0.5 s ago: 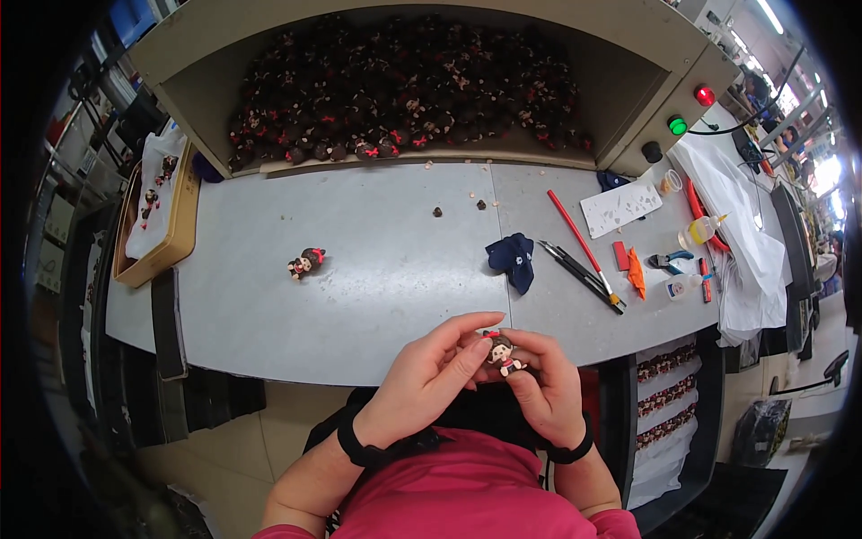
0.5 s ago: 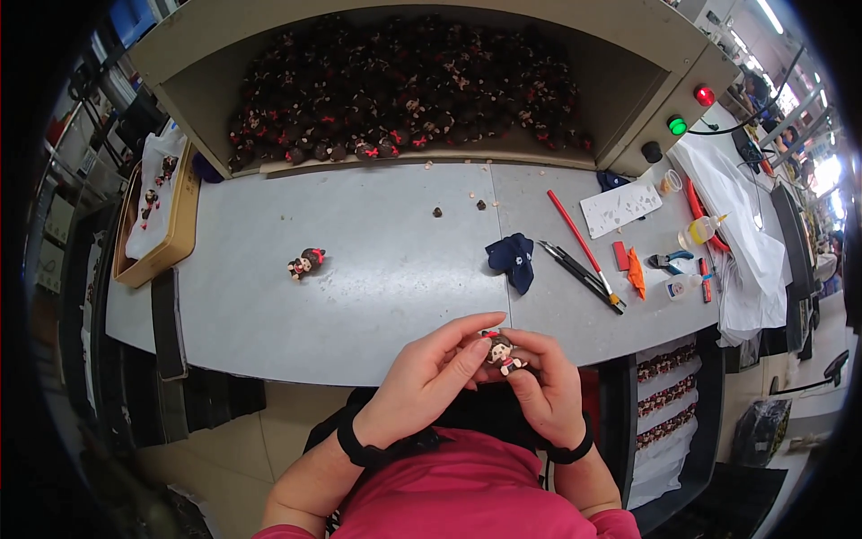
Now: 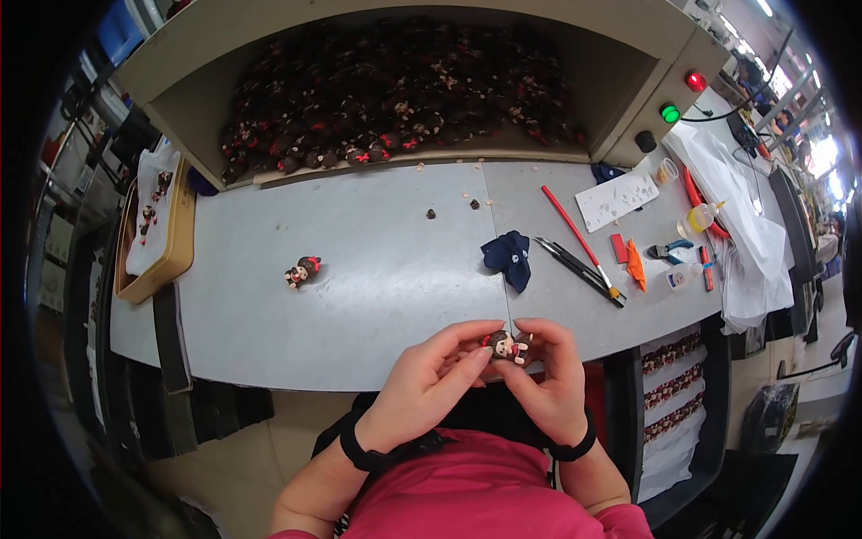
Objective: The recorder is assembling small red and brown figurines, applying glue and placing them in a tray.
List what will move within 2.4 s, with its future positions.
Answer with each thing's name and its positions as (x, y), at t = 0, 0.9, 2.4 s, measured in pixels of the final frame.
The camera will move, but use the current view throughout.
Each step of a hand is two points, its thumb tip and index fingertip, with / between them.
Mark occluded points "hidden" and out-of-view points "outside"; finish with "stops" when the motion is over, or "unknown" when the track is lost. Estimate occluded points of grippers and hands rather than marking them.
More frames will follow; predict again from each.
small red and brown figurine: (505, 348) (501, 344) (650, 459)
left hand: (482, 355)/(497, 324) (484, 366)/(489, 331) (438, 340)/(434, 311)
right hand: (496, 368)/(519, 323) (497, 363)/(513, 317) (643, 468)/(648, 456)

